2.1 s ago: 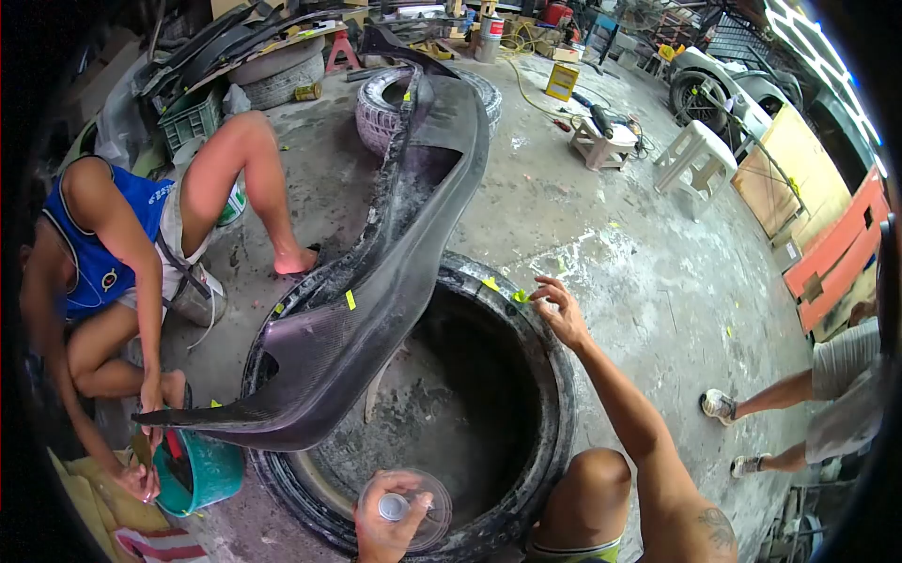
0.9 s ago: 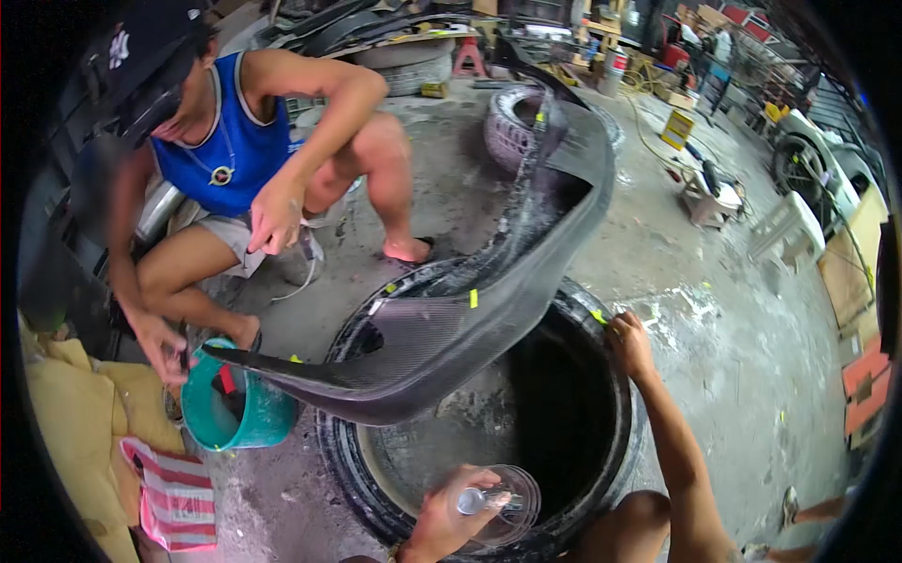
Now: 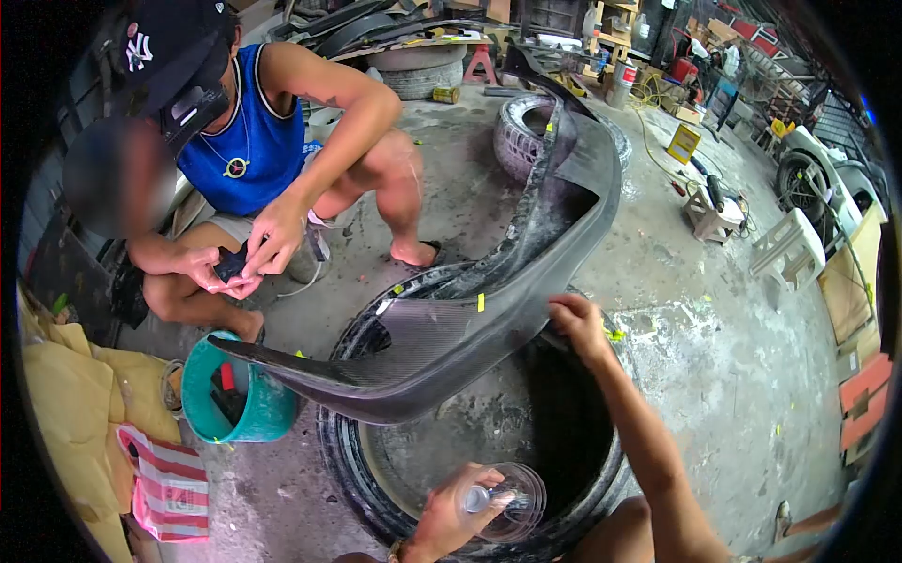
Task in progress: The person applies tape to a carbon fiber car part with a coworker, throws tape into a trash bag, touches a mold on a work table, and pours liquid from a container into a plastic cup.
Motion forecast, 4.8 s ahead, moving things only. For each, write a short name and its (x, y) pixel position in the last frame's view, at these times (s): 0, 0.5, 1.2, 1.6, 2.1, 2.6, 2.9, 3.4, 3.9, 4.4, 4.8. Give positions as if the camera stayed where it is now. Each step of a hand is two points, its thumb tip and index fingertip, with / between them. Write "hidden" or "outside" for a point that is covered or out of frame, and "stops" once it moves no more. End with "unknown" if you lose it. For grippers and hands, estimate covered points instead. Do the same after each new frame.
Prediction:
clear plastic cup: (506, 501) (496, 508) (493, 510) (491, 512) (489, 509) (482, 512) (481, 507) (483, 503) (516, 498) (522, 499) (514, 499)
strip of yellow tape: (481, 303) (481, 303) (481, 303) (481, 303) (481, 300) (479, 302) (510, 294) (556, 282) hidden hidden hidden
left hand: (508, 495)/(497, 477) (498, 498)/(486, 482) (497, 498)/(482, 478) (494, 501)/(481, 480) (492, 499)/(479, 477) (490, 501)/(477, 482) (493, 494)/(479, 479) (497, 491)/(486, 478) (521, 495)/(519, 479) (526, 499)/(524, 481) (527, 501)/(521, 478)
right hand: (552, 306)/(548, 299) (481, 315)/(479, 302) (478, 320)/(475, 311) (488, 319)/(481, 314) (477, 306)/(488, 308) (508, 284)/(510, 274) (484, 296)/(484, 288) (561, 280)/(563, 277) (639, 322)/(640, 323) (628, 339)/(630, 336) (633, 338)/(638, 327)

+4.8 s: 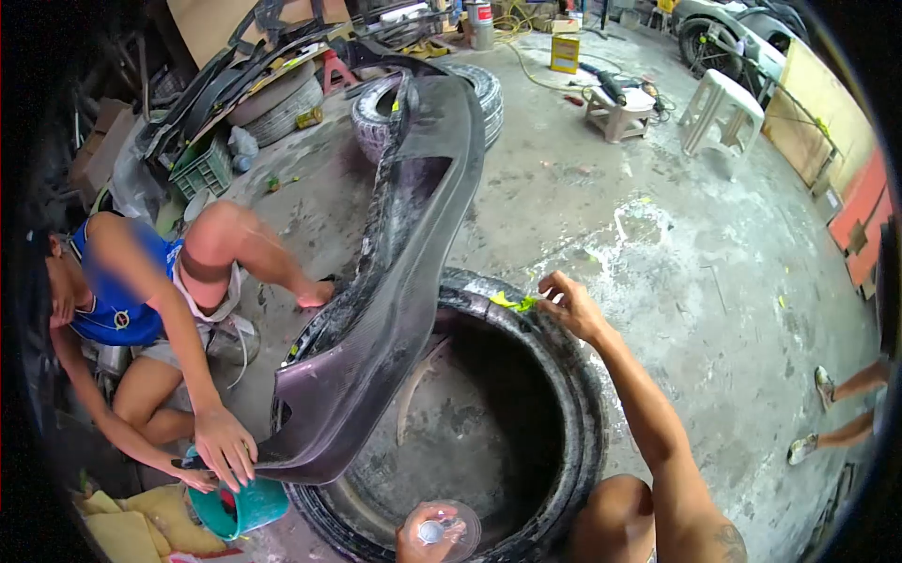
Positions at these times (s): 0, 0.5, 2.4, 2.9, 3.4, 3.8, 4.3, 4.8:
crumpled wad of yellow tape: (520, 303) (501, 300) hidden hidden hidden hidden hidden hidden
right hand: (541, 301)/(544, 286) (510, 306)/(498, 292) unknown

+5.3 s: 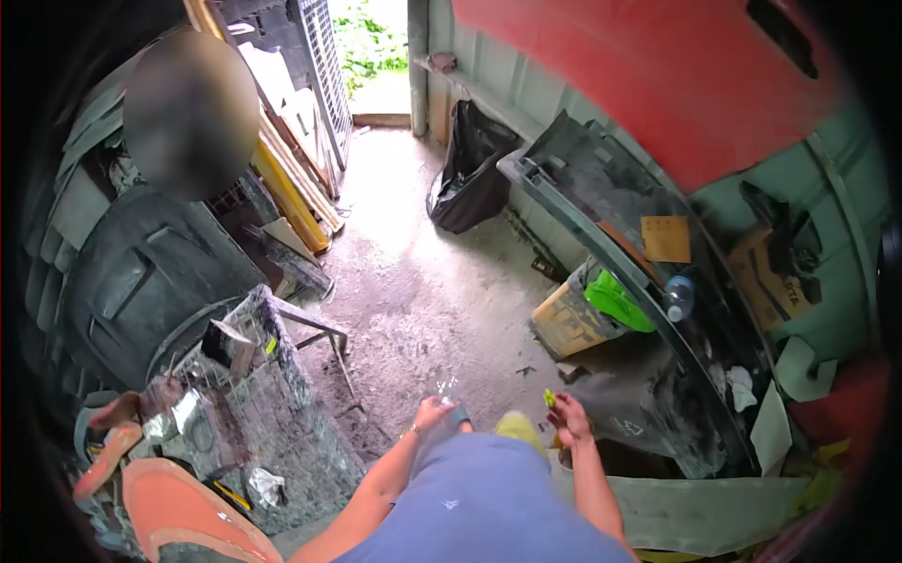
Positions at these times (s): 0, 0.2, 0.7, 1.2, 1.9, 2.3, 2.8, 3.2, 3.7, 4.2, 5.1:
clear plastic cup: (448, 391) (419, 361) (353, 304) (293, 216) (318, 182) (337, 186) (409, 278) (426, 338) (473, 343) (485, 408) outside
crumpled wad of yellow tape: (550, 400) (499, 310) (427, 178) (465, 137) hidden hidden hidden hidden hidden hidden hidden
left hand: (451, 403)/(443, 401) (426, 359)/(417, 359) (367, 301)/(367, 308) (307, 217)/(305, 222) (326, 179)/(324, 187) (345, 176)/(348, 188) (396, 264)/(411, 270) (416, 321)/(426, 322) (459, 344)/(465, 331) (462, 408)/(470, 396) outside
right hand: (555, 395)/(554, 393) (504, 306)/(499, 303) (431, 174)/(432, 175) (463, 137)/(461, 138) (474, 132)/(474, 137) (403, 132)/(413, 134) (379, 137)/(379, 140) (357, 209)/(352, 215) (326, 284)/(320, 296) (344, 321)/(345, 316) (412, 520)/(411, 511)

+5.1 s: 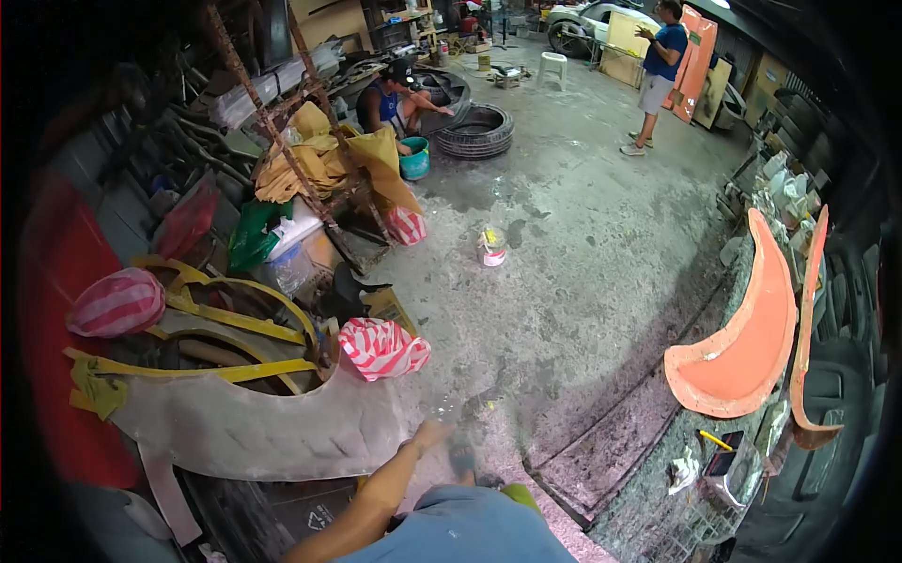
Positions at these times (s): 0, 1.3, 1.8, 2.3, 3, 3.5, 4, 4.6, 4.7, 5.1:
clear plastic cup: (438, 415) (501, 258) (592, 181) (647, 207) (733, 229) (704, 218) (700, 231) (685, 226) stops
left hand: (454, 425)/(448, 427) (506, 265)/(503, 268) (603, 192)/(590, 199) (643, 214)/(641, 212) (730, 233)/(722, 230) (701, 226)/(692, 219) (697, 238)/(691, 236) (685, 233)/(678, 230) stops
right hand: (540, 479)/(540, 478) (582, 402)/(581, 403) (567, 330)/(561, 332) (660, 317)/(653, 315) (644, 253)/(641, 257) (632, 303)/(632, 306) (673, 448)/(675, 457) (668, 491)/(665, 497) stops

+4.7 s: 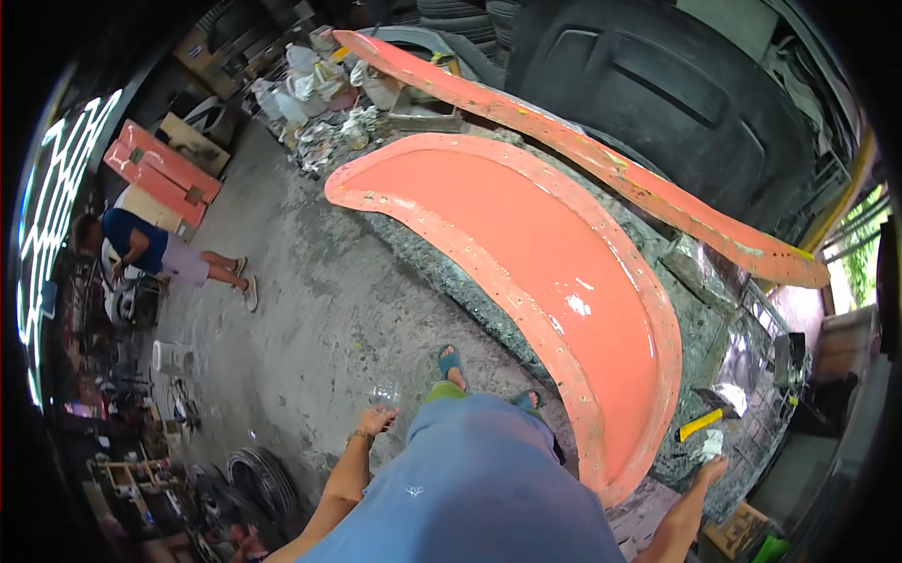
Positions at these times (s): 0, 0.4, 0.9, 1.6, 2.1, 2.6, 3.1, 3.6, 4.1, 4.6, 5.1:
clear plastic cup: (382, 398) (388, 393) (387, 398) (384, 412) (376, 398) (323, 358) (310, 334) (291, 293) (275, 254) (274, 273) (266, 244)
left hand: (398, 407)/(392, 408) (402, 403)/(397, 406) (401, 406)/(391, 407) (398, 420)/(393, 421) (386, 408)/(378, 403) (335, 361)/(337, 372) (317, 339)/(318, 343) (293, 308)/(293, 314) (283, 261)/(282, 266) (278, 274)/(276, 279) (268, 247)/(270, 252)
right hand: (720, 450)/(722, 451) (725, 448)/(724, 454) (724, 447)/(723, 456) (714, 455)/(713, 457) (723, 463)/(731, 456) (604, 526)/(607, 529) (429, 386)/(427, 389) (409, 181)/(416, 188) (405, 153)/(425, 145) (345, 169)/(359, 157) (305, 169)/(308, 167)

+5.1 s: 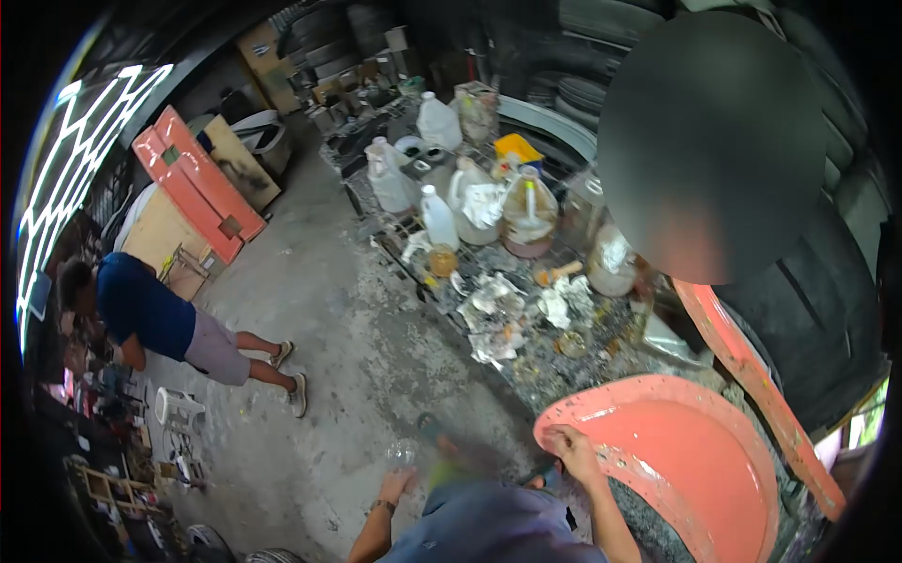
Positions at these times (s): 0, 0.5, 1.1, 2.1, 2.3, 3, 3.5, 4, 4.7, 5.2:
clear plastic cup: (403, 456) (340, 352) (300, 247) (358, 166) (360, 172) (363, 179) (365, 187) stops
stained translucent plastic jug: (390, 180) (390, 180) (387, 172) (353, 175) (349, 182) (353, 179) (352, 177) stops
left hand: (413, 467)/(412, 470) (344, 368)/(342, 363) (305, 253)/(302, 259) (353, 171)/(355, 165) (354, 176)/(357, 170) (357, 183)/(364, 175) (360, 191)/(365, 184) stops
right hand: (552, 437)/(550, 426) (384, 295)/(388, 290) (364, 167)/(374, 163) (348, 143)/(352, 144) (345, 151)/(349, 153) (343, 157)/(349, 158) (340, 157)/(347, 156) stops

